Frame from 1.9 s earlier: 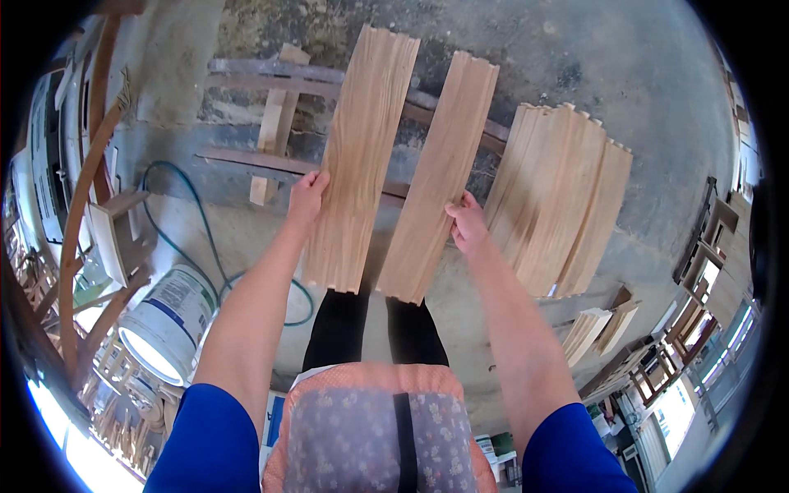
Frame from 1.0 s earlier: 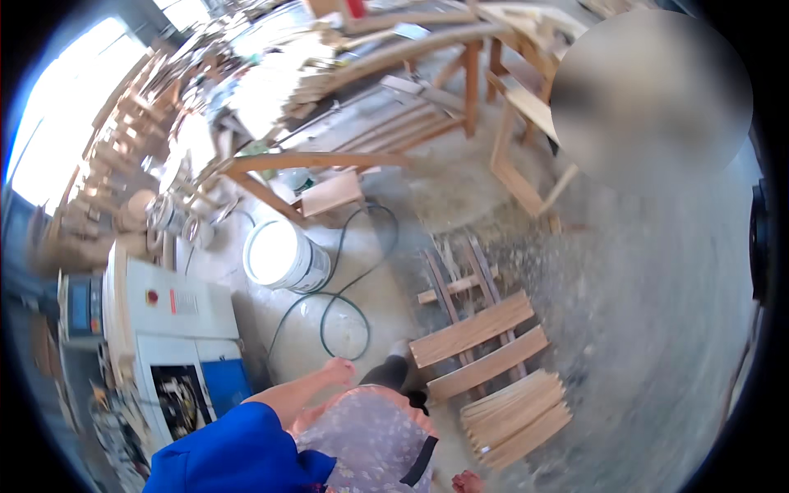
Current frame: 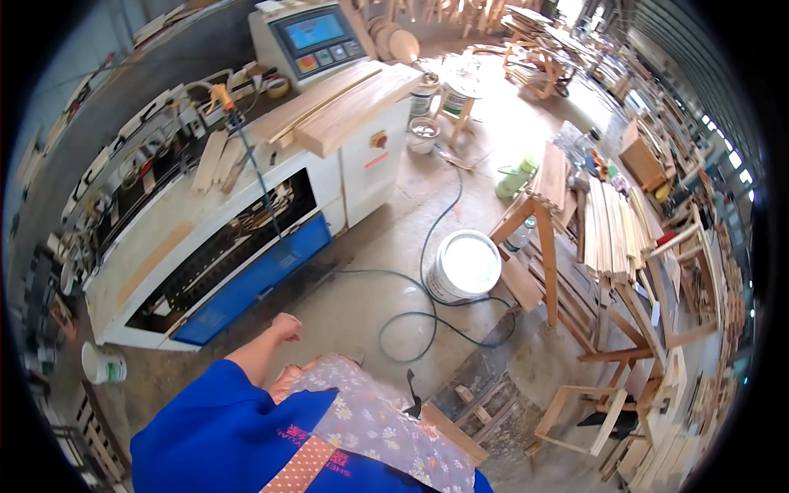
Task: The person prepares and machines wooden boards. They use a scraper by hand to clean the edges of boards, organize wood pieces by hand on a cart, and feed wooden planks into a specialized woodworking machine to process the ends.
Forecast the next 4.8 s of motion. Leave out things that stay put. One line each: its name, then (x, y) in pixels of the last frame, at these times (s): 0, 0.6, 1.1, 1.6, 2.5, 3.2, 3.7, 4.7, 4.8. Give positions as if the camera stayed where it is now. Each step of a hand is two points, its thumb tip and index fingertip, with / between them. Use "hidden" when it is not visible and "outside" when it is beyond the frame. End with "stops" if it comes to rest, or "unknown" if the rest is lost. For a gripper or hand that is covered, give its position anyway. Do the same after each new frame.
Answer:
orange air blow gun: (222, 96) (222, 96) (222, 96) (222, 96) (203, 51) (216, 169) (215, 163) (209, 143) (194, 118)
short pale wood strip: hidden (153, 176) (153, 176) (153, 176) (157, 183) (156, 211) (156, 211) (155, 205) (154, 215)
short pale wood strip: hidden hidden (118, 210) (118, 210) (118, 210) (116, 215) (130, 211) (140, 201) (140, 205)
left hand: (300, 325)/(302, 327) (280, 430)/(278, 430) (231, 362)/(234, 364) (179, 239)/(175, 232) (170, 183)/(155, 181) (135, 216)/(120, 218) (139, 233)/(129, 233) (166, 220)/(151, 208) (150, 217)/(137, 212)
right hand: (433, 432)/(432, 434) (440, 368)/(439, 364) (367, 298)/(367, 297) (253, 145)/(264, 139) (218, 41)/(207, 56) (208, 179)/(217, 187) (210, 172)/(217, 179) (207, 153)/(216, 153) (191, 129)/(199, 131)

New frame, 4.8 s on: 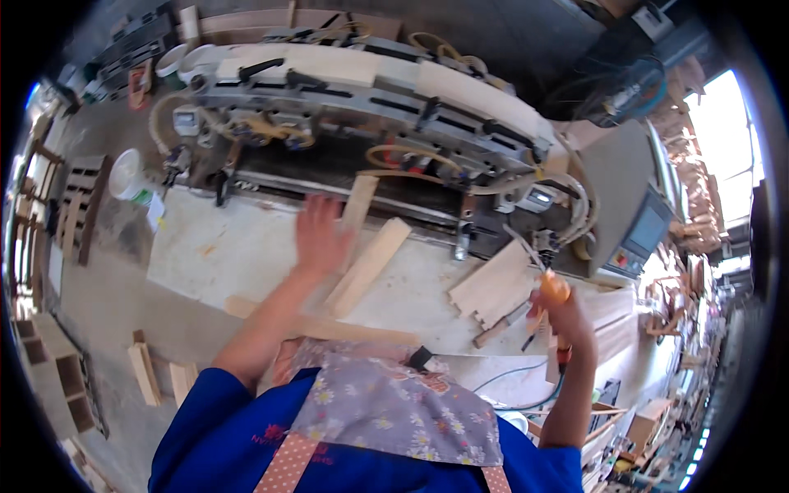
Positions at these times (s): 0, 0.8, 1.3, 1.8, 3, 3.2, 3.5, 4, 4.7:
orange air blow gun: (555, 290) (517, 72) (414, 31) (584, 267) (526, 347) (511, 360) (509, 329) (607, 264) (595, 207)
short pale wood strip: (367, 267) (367, 267) (367, 267) (367, 267) (388, 241) (377, 232) (372, 230) (370, 264) (370, 264)
short pale wood strip: (355, 216) (355, 216) (355, 216) (355, 216) (378, 215) (365, 208) (356, 207) (351, 235) (351, 235)
left hand: (349, 230)/(333, 198) (327, 186)/(309, 166) (332, 185)/(313, 162) (333, 182)/(313, 156) (387, 257)/(381, 213) (382, 247)/(369, 205) (381, 241)/(361, 200) (320, 286)/(295, 256) (329, 279)/(299, 259)
right hand: (537, 288)/(537, 295) (505, 87)/(533, 95) (400, 47)/(417, 51) (577, 264)/(568, 272) (517, 344)/(515, 364) (497, 363)/(499, 378) (489, 328)/(489, 346) (600, 251)/(591, 261) (608, 166)/(611, 165)

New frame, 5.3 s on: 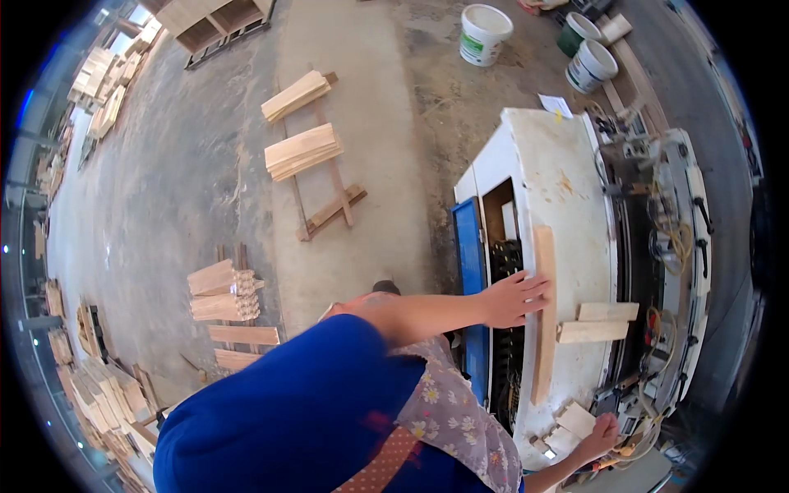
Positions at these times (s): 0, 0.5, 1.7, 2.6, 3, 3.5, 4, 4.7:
wide wooden board with drilled edge: (302, 148) (302, 148) (302, 148) (297, 152) (299, 152) (284, 69) (336, 14) (553, 85)
wide wooden board with drilled edge: (295, 95) (295, 95) (295, 95) (289, 99) (290, 95) (298, 49) (345, 14) (561, 97)
left hand: (528, 322)/(547, 299) (249, 273)/(249, 275) (314, 179)/(310, 183) (307, 135)/(297, 162) (310, 140)/(295, 165) (286, 64)/(294, 73) (333, 23)/(341, 23) (525, 101)/(547, 101)
right hand: (609, 416)/(608, 414) (579, 296)/(580, 293) (353, 53)/(355, 36) (310, 93)/(292, 85) (311, 96)/(299, 88) (305, 45)/(308, 59) (336, 36)/(352, 25) (490, 113)/(554, 117)

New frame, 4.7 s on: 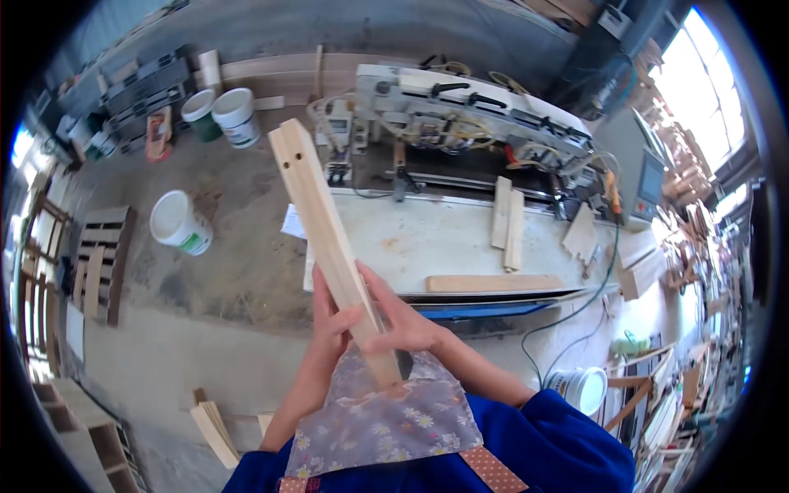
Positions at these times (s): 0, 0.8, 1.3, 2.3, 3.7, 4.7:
wide wooden board with drilled edge: (327, 253) (509, 176) (510, 166) (510, 19) (456, 40) (461, 39)
wide wooden board with drilled edge: (344, 250) (565, 190) (560, 177) (557, 168) stops
left hand: (358, 309)/(335, 256) (488, 208)/(504, 195) (489, 163)/(508, 169) (506, 4)/outside (452, 50)/(444, 48) (445, 6)/(446, 15)
right hand: (364, 346)/(361, 262) (551, 234)/(562, 202) (539, 213)/(568, 193) (515, 17)/(512, 14) (460, 68)/(457, 66) (483, 96)/(484, 80)

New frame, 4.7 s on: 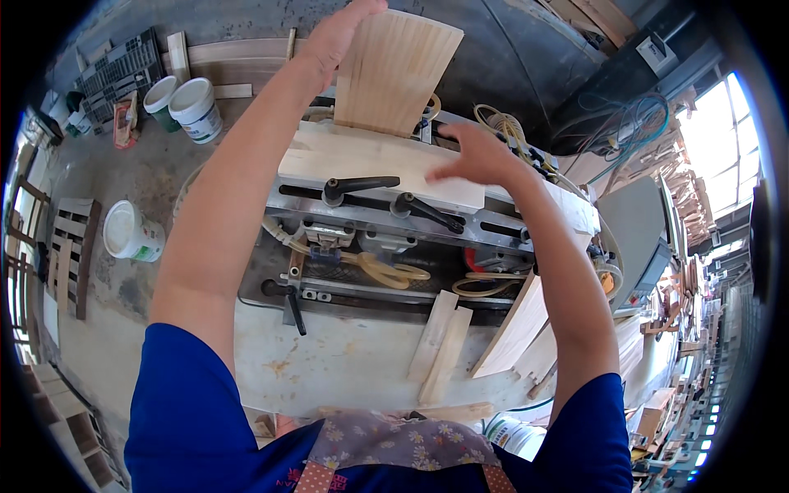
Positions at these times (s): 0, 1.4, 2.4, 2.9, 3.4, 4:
flat pale wooden backing board: (382, 166) (439, 118) (433, 128) stops
left hand: (375, 3)/(387, 18) (381, 6)/(378, 24) (414, 66)/(454, 22) (425, 67)/(461, 20) (186, 239)/(169, 231) (214, 287)/(222, 286)
right hand: (434, 170)/(447, 133) (436, 123)/(436, 104) (414, 126)/(425, 99) (411, 118)/(428, 96) (409, 113)/(417, 86) (419, 115)/(424, 74)

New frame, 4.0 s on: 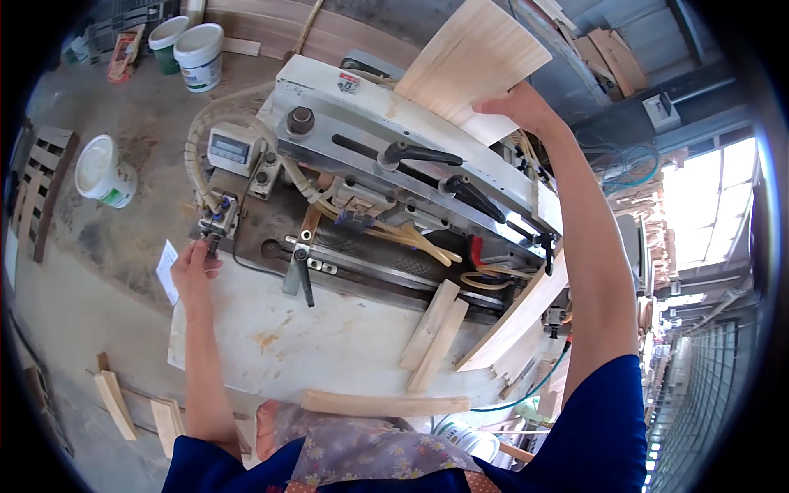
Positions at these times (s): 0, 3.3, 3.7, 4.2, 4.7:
wide wooden board with drilled edge: (469, 64) (507, 21) (453, 101) (484, 73) (484, 73)
wide wooden board with drilled edge: (518, 314) (518, 314) (518, 314) (518, 314) (545, 320)
flat pale wooden backing board: (491, 124) (527, 82) (494, 116) (502, 121) (502, 121)
right hand: (474, 110)/(481, 75) (521, 55)/(522, 51) (505, 102)/(528, 72) (559, 318)/(564, 301) (543, 337)/(539, 326)

